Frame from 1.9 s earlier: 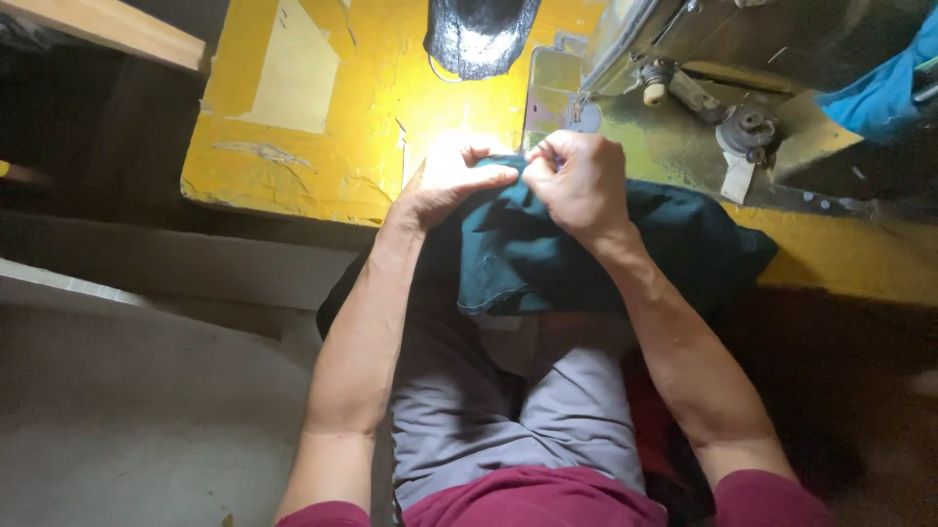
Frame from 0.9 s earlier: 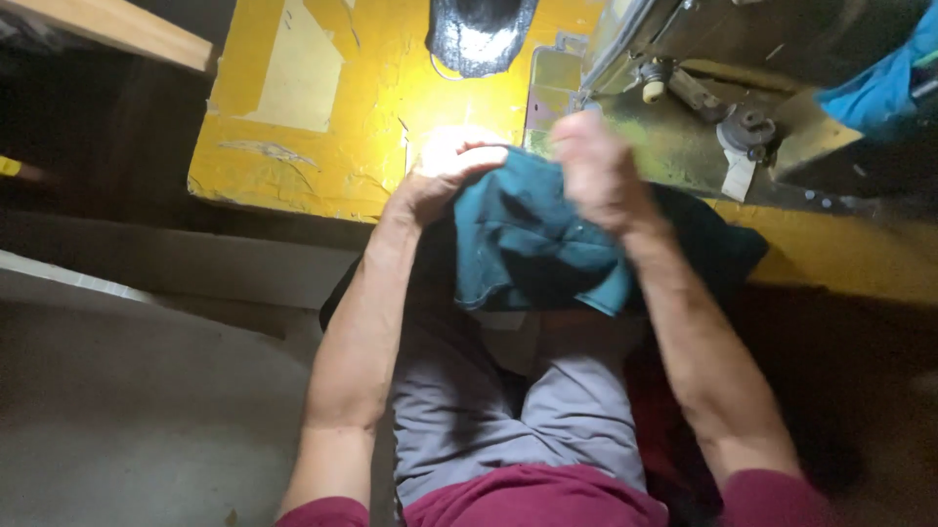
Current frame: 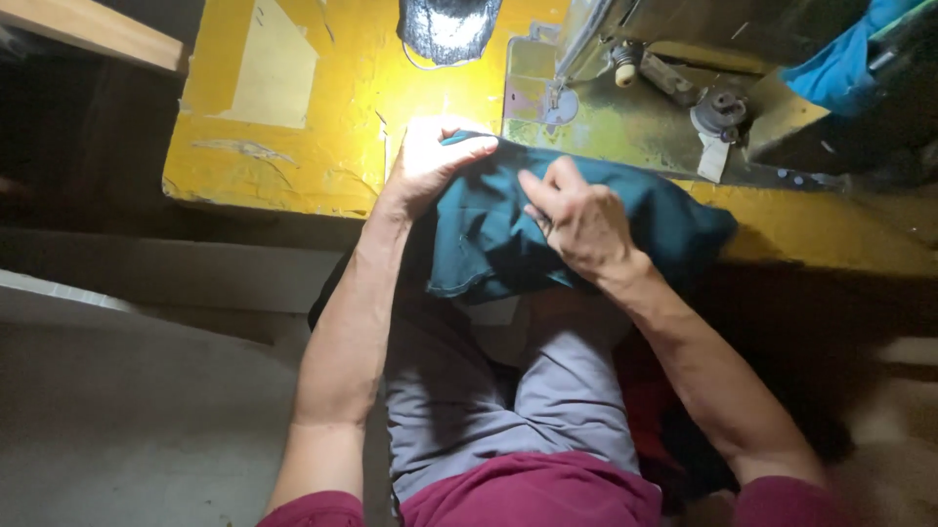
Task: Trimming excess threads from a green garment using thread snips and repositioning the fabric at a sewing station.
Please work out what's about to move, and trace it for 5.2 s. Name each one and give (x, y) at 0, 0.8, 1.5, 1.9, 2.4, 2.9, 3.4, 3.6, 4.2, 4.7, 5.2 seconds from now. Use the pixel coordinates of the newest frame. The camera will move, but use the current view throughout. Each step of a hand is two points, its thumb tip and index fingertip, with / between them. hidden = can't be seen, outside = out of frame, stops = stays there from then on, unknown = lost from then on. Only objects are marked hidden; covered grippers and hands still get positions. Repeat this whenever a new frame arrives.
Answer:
dark green garment: (550, 227) (548, 220) (533, 219) (535, 260) (535, 260) (467, 277) (568, 275) (585, 287) (509, 296) (506, 303) (506, 306)
small black thread snips: (539, 220) (666, 247) (580, 145) (562, 175) (539, 214) (629, 248) (746, 292) (758, 300) (559, 280) (549, 297) (543, 282)
left hand: (500, 155)/(495, 144) (498, 132)/(491, 130) (497, 154)/(501, 138) (493, 137)/(499, 152) (413, 246)/(409, 251) (410, 300)/(409, 294) (457, 249)/(461, 247) (488, 240)/(492, 244) (485, 261)/(483, 269) (482, 269)/(478, 282) (475, 271)/(478, 288)
right hand: (532, 213)/(534, 198) (629, 225)/(631, 249) (548, 152)/(553, 148) (521, 187)/(527, 144) (505, 212)/(527, 207) (524, 284)/(532, 270) (701, 281)/(700, 278) (707, 299)/(716, 294) (523, 289)/(521, 278) (518, 298)/(518, 298) (518, 291)/(513, 271)

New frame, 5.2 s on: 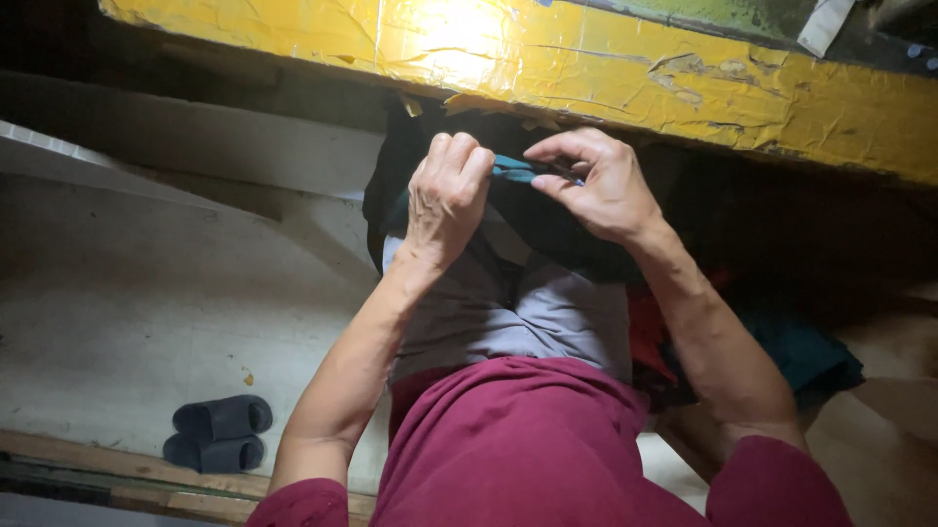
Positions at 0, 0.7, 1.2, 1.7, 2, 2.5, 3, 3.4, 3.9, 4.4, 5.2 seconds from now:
dark green garment: (513, 198) (511, 198) (506, 188) (511, 183) (498, 194) (484, 194) (478, 190) (479, 188) (480, 184) (499, 188) (515, 217)
small black thread snips: (563, 173) (539, 181) (552, 190) (601, 198) (606, 224) (554, 201) (564, 193) (579, 190) (574, 196) (584, 195) (601, 192)
left hand: (482, 152)/(483, 173) (496, 152)/(494, 177) (481, 150)/(488, 175) (503, 184)/(503, 182) (529, 198)/(542, 222) (507, 199)/(520, 232) (501, 193)/(513, 230) (503, 183)/(522, 217) (502, 181)/(523, 213) (488, 182)/(508, 210) (509, 197)/(519, 209)
right hand: (531, 182)/(528, 156) (506, 190)/(512, 181) (527, 203)/(534, 191) (581, 183)/(580, 181) (588, 197)/(595, 208) (528, 195)/(534, 190) (536, 197)/(531, 193) (546, 184)/(535, 178) (539, 189)/(541, 197) (584, 189)/(583, 181) (571, 169)/(567, 181)

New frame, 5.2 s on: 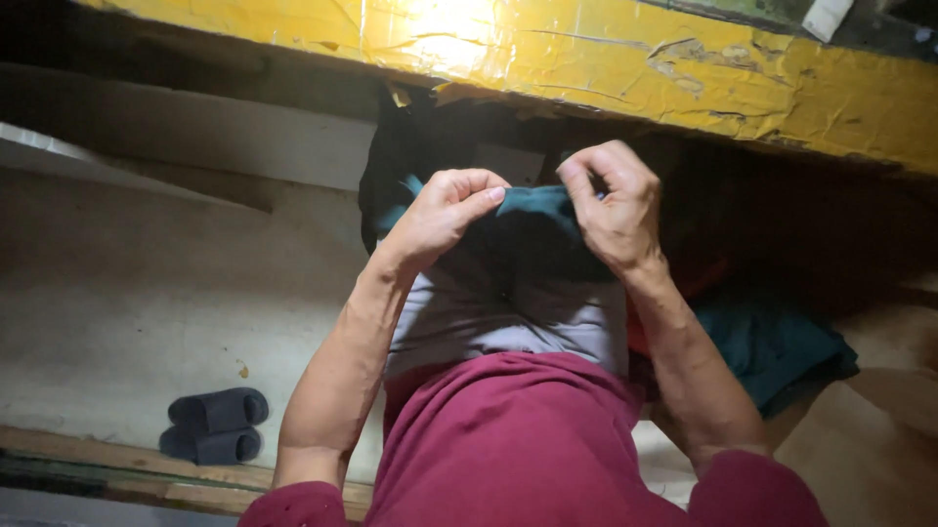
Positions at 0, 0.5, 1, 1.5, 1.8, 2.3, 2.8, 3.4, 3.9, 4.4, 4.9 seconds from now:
dark green garment: (510, 212) (498, 213) (497, 213) (497, 214) (510, 221) (499, 215) (498, 213) (494, 187) (478, 192) stops
small black thread snips: (598, 186) (554, 198) (537, 204) (570, 193) hidden hidden hidden (587, 193) (579, 225) hidden hidden
left hand: (503, 192)/(514, 203) (501, 188)/(512, 200) (495, 182)/(509, 191) (494, 185)/(507, 190) (475, 178)/(486, 181) (494, 186)/(499, 185) (494, 184)/(501, 189) (491, 193)/(489, 182) (502, 199)/(505, 219) (495, 202)/(505, 226) (498, 195)/(509, 218)
right hand: (567, 162)/(564, 175) (522, 192)/(521, 190) (517, 192)/(508, 186) (536, 179)/(530, 187) (580, 166)/(578, 178) (512, 192)/(515, 187) (504, 185)/(506, 187) (553, 179)/(544, 176) (544, 212)/(544, 205) (531, 205)/(516, 198) (514, 197)/(513, 189)

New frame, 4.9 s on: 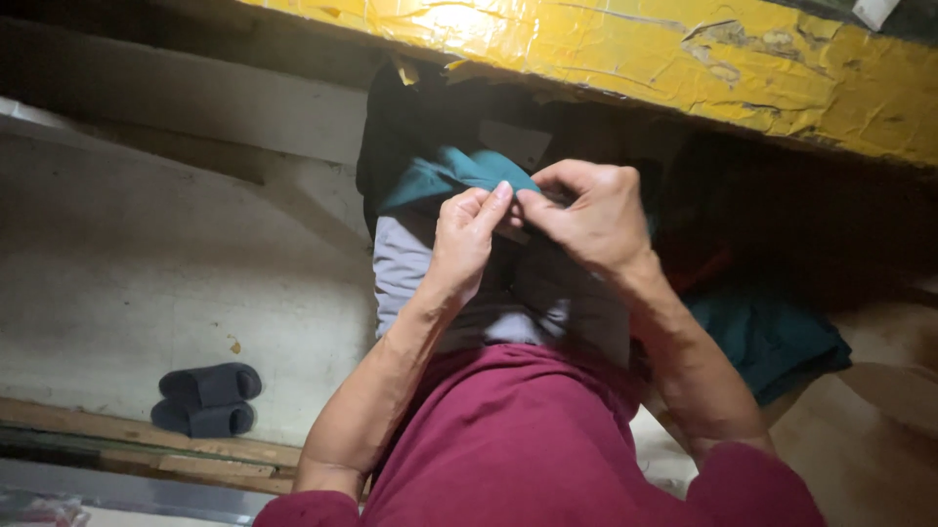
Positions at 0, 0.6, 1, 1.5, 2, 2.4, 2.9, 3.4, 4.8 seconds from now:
dark green garment: (487, 179) (487, 175) (493, 176) (493, 177) (502, 187) (498, 190) (498, 183) (497, 178) (537, 215)
small black thread snips: hidden (576, 195) (569, 217) (561, 193) (568, 189) (574, 186) (581, 183) hidden hidden
left hand: (511, 185)/(521, 210) (506, 182)/(517, 206) (501, 180)/(507, 207) (481, 175)/(488, 198) (485, 182)/(493, 206) (481, 184)/(488, 209) (488, 185)/(492, 209) (477, 179)/(482, 204) (527, 176)/(540, 180)
right hand: (530, 189)/(529, 181) (533, 179)/(533, 189) (544, 186)/(540, 196) (517, 185)/(522, 172) (556, 186)/(558, 167) (576, 163)/(573, 177) (542, 171)/(541, 179) (567, 179)/(560, 165) (626, 159)/(627, 173)

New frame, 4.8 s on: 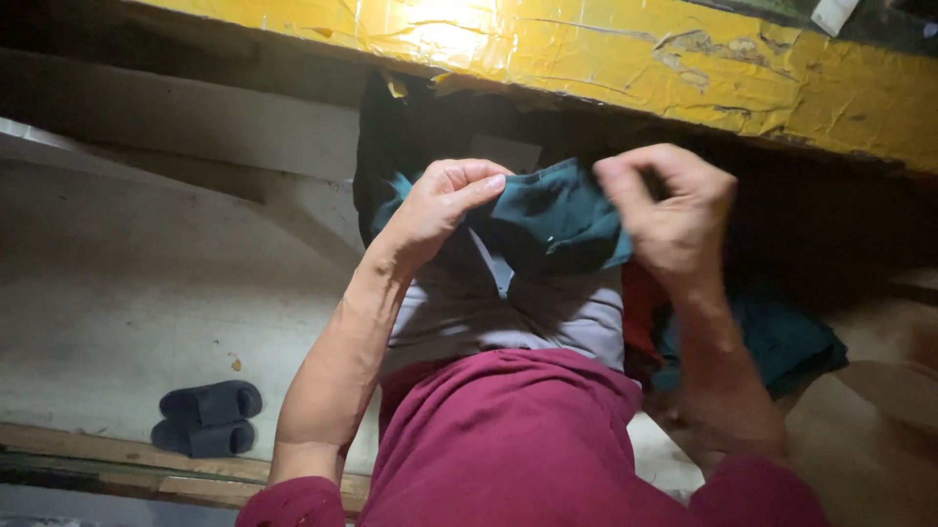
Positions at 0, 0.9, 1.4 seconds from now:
right hand: (601, 160)/(602, 173) (530, 175)/(529, 186) (527, 189)/(528, 191)

